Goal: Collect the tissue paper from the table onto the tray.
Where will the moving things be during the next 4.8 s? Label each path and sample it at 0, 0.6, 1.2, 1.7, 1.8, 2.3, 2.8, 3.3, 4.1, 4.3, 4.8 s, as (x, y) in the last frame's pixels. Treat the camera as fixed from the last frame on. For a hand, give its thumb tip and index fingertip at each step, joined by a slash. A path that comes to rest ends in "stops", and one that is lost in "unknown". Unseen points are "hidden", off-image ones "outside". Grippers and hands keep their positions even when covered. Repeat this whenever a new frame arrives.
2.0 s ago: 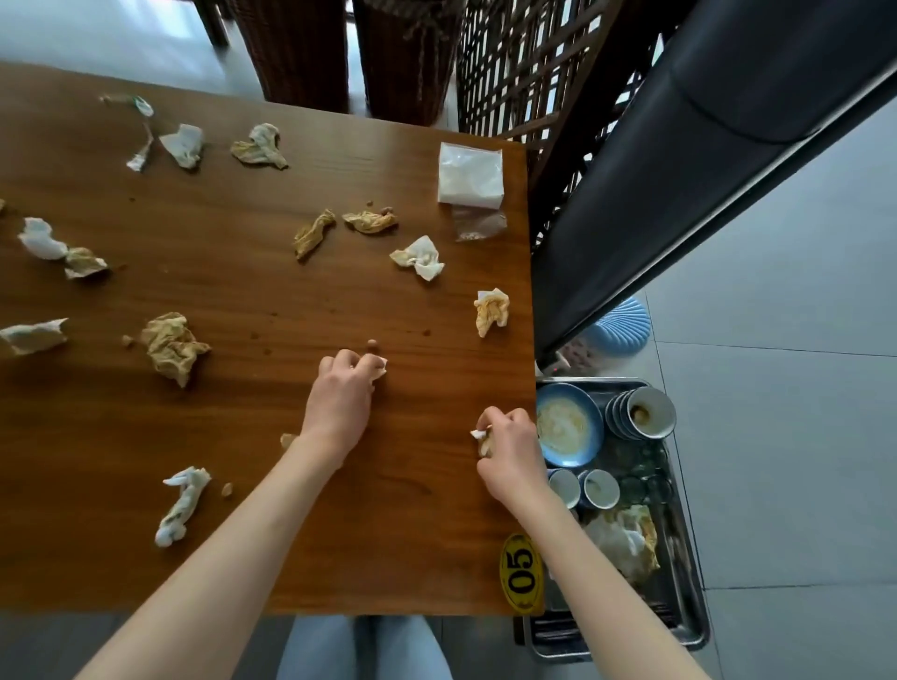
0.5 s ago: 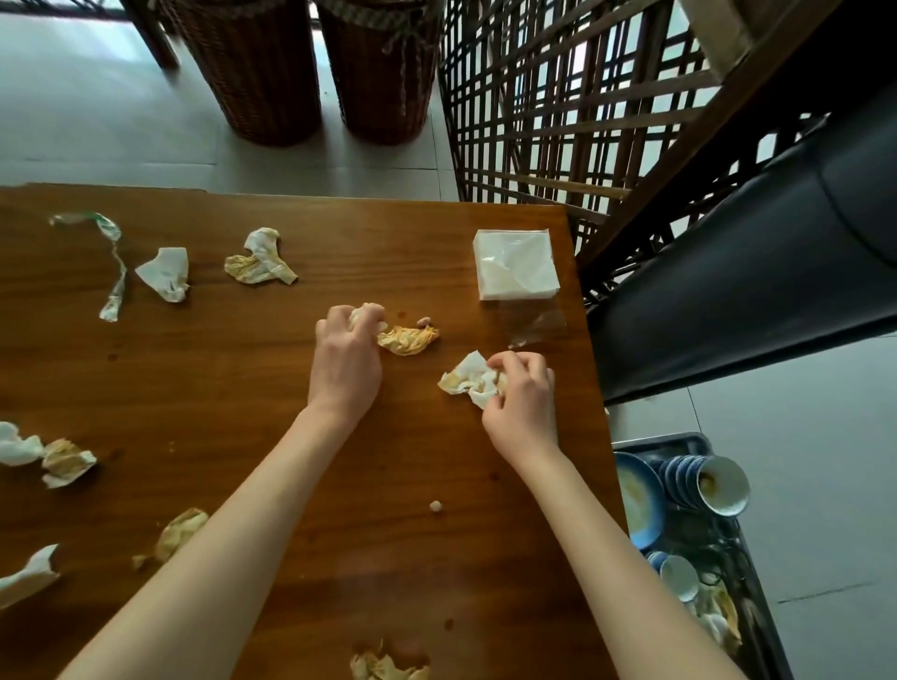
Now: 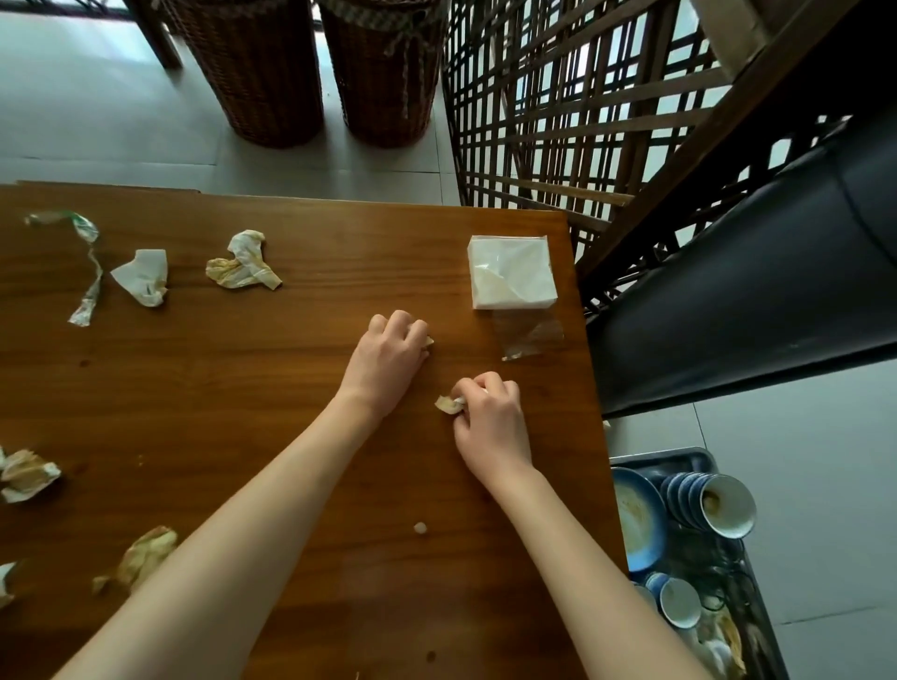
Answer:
wad of used tissues: (428, 342) (336, 411) (271, 550) outside outside outside outside outside (37, 560) (15, 554) outside
wad of used tissues: (451, 404) (414, 497) (399, 577) outside outside outside outside (145, 616) (127, 557) (149, 545) (97, 502)
left hand: (419, 346)/(417, 327) (334, 421)/(326, 414) (271, 558)/(264, 545) outside outside outside outside outside (36, 564)/(17, 558) (20, 557)/outside outside
right hand: (461, 405)/(452, 382) (416, 507)/(406, 483) (404, 580)/(401, 567) outside outside outside outside (146, 623)/(148, 595) (130, 580)/(133, 557) (141, 556)/(154, 539) (85, 510)/(97, 497)

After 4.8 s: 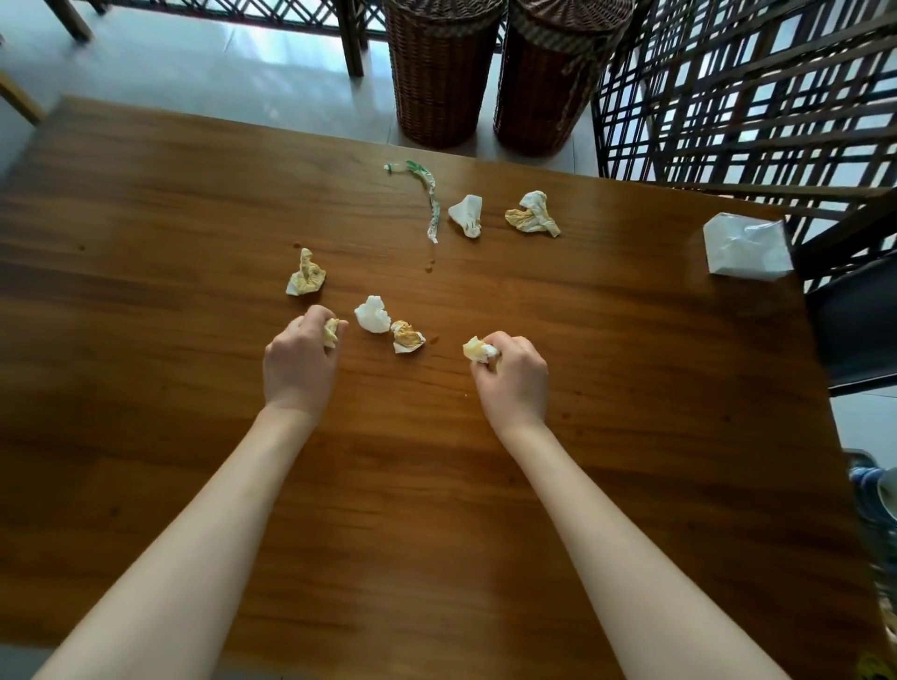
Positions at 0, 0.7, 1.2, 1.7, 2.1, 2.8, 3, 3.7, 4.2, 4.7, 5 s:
wad of used tissues: (331, 332) (317, 279) (329, 285) (327, 286) (292, 257) (257, 303) (269, 307) (532, 484) outside outside outside
wad of used tissues: (481, 352) (395, 325) (386, 334) (400, 337) (431, 296) (403, 339) (418, 346) (715, 580) outside outside outside
pointed yellowish tissue: (306, 275) (314, 276) (328, 282) hidden hidden hidden hidden hidden hidden hidden hidden
small brown-stained tissue: (406, 336) (398, 326) (393, 320) hidden hidden hidden hidden hidden hidden hidden hidden
left hand: (342, 321)/(329, 322) (311, 256)/(302, 253) (329, 283)/(319, 270) (319, 289)/(316, 277) (285, 248)/(283, 240) (245, 295)/(244, 282) (256, 302)/(253, 287) (570, 541)/(574, 516) outside outside outside
right hand: (474, 355)/(479, 349) (377, 320)/(385, 296) (329, 328)/(365, 325) (388, 335)/(388, 325) (405, 282)/(409, 278) (372, 332)/(376, 325) (384, 341)/(392, 332) (723, 616)/(728, 608) outside outside outside

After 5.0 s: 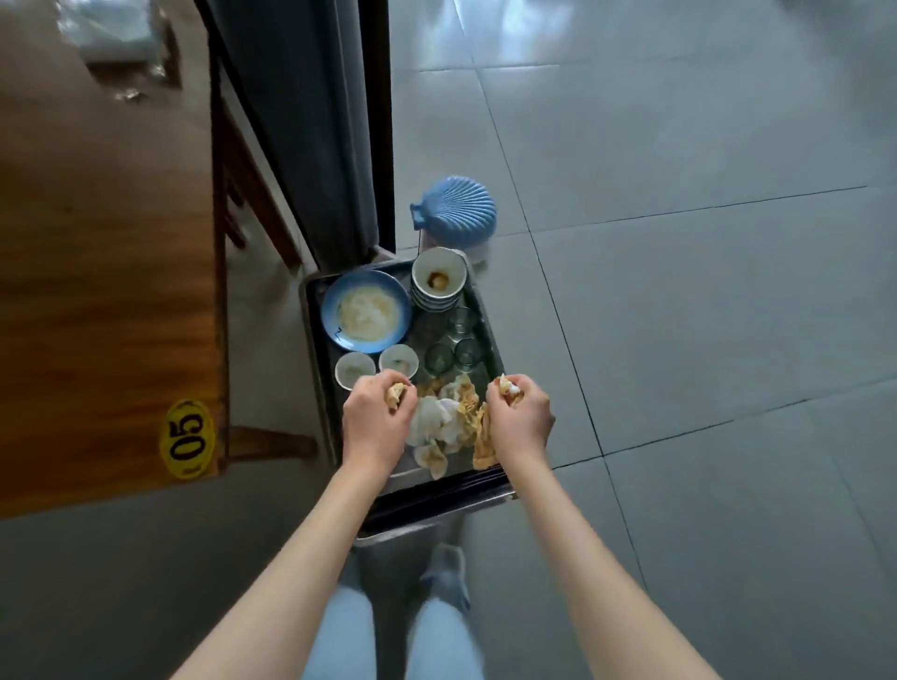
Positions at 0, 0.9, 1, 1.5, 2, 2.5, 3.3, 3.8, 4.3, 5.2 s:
wad of used tissues: (397, 394) (416, 419) (416, 419) (417, 438) (417, 438) hidden hidden hidden hidden hidden
wad of used tissues: (502, 394) (473, 416) (470, 415) (467, 437) (467, 437) hidden hidden hidden hidden hidden
left hand: (413, 387)/(409, 387) (437, 417)/(423, 402) (439, 418)/(423, 401) (420, 427)/(393, 396) (126, 391)/(11, 339) outside outside outside outside outside
right hand: (493, 380)/(492, 389) (468, 411)/(484, 397) (468, 411)/(485, 395) (474, 413)/(491, 388) (238, 378)/(269, 299) outside outside outside outside outside

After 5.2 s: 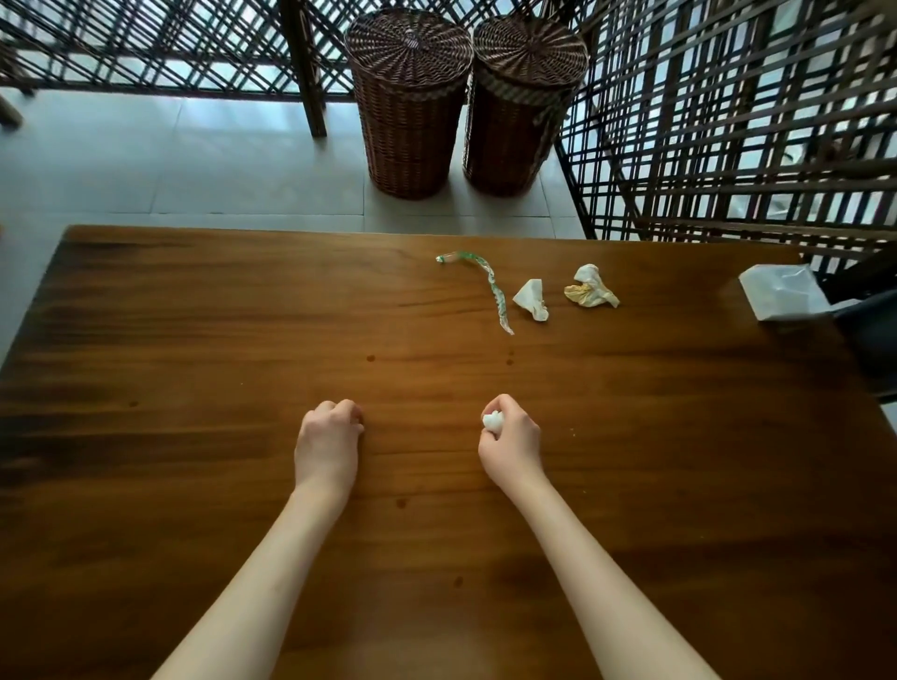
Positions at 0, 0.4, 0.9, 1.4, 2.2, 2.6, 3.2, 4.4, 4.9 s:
small white tissue ball: (493, 421) (486, 427) (518, 425) (608, 358) hidden hidden hidden hidden hidden
green and white wrapper strip: (492, 278) (492, 278) (492, 278) (492, 278) (487, 258) (544, 294) (538, 319) outside outside
triangular white tissue: (531, 299) (531, 299) (531, 299) (531, 299) (527, 290) (542, 318) (539, 350) outside outside
white and brown crumpled tissue: (590, 287) (590, 287) (590, 287) (590, 287) (578, 282) (583, 297) (608, 326) outside outside
left hand: (355, 420)/(355, 410) (355, 421)/(354, 418) (373, 408)/(386, 391) (499, 343)/(510, 347) (529, 282)/(492, 280) (517, 310)/(523, 312) (514, 316)/(519, 328) outside outside
right hand: (493, 434)/(482, 419) (484, 439)/(474, 425) (517, 443)/(502, 422) (590, 363)/(587, 357) (571, 285)/(589, 276) (579, 302)/(587, 297) (602, 330)/(607, 332) outside outside

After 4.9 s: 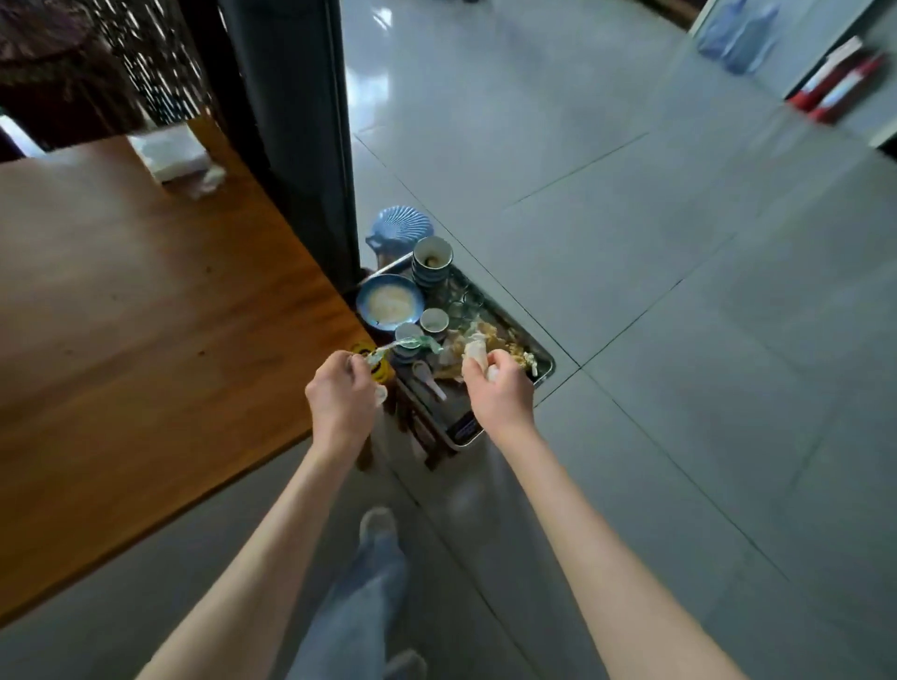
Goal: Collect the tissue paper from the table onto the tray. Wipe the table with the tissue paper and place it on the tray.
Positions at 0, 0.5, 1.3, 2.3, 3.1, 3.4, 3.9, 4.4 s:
green and white wrapper strip: (402, 344) (436, 327) (457, 373) (420, 404) (420, 404) (420, 404) hidden hidden
triangular white tissue: (380, 394) (438, 344) (473, 364) (513, 329) hidden hidden hidden hidden
white and brown crumpled tissue: (478, 353) (515, 289) (510, 325) (531, 290) hidden hidden hidden hidden
left hand: (352, 354)/(365, 373) (413, 319)/(421, 334) (458, 358)/(461, 362) (456, 272)/(446, 271) (230, 305)/(142, 275) outside outside (30, 133)/outside
right hand: (470, 354)/(478, 377) (508, 293)/(514, 305) (503, 327)/(506, 334) (508, 254)/(501, 247) (318, 270)/(283, 205) (155, 325)/(128, 237) (72, 235)/(68, 164) (95, 145)/(96, 97)

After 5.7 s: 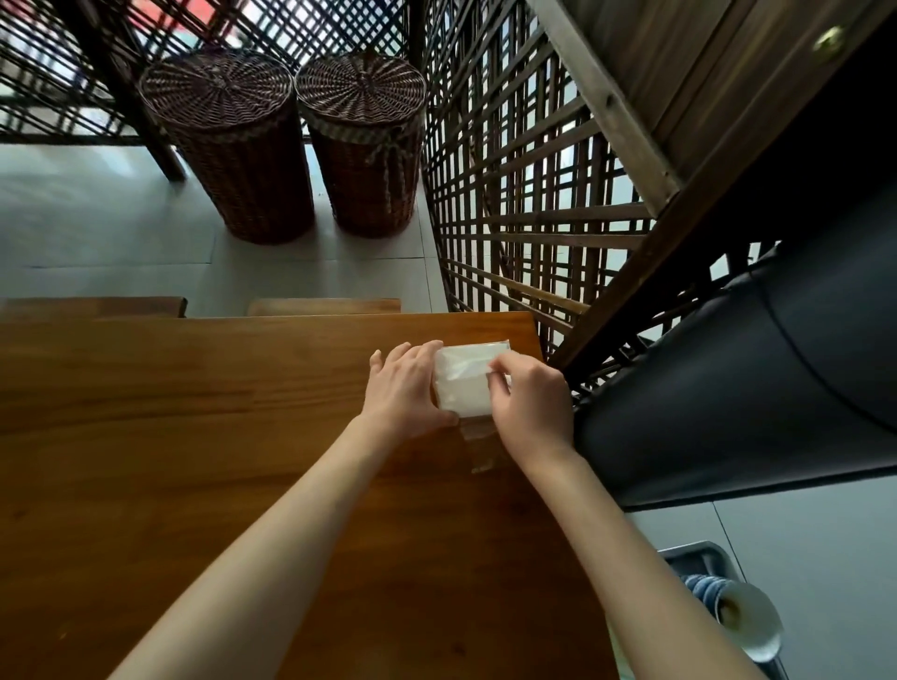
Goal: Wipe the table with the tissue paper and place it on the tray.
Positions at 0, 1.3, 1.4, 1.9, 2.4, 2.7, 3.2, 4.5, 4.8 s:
clean white tissue sheet: (476, 367) (438, 531) (435, 582) outside outside outside outside outside (427, 666)
left hand: (460, 412)/(439, 334) (392, 540)/(333, 412) (383, 578)/(326, 439) outside outside outside outside stops
right hand: (493, 364)/(488, 364) (543, 498)/(532, 484) (546, 555)/(534, 538) outside outside outside outside outside/(391, 653) outside/(401, 626)

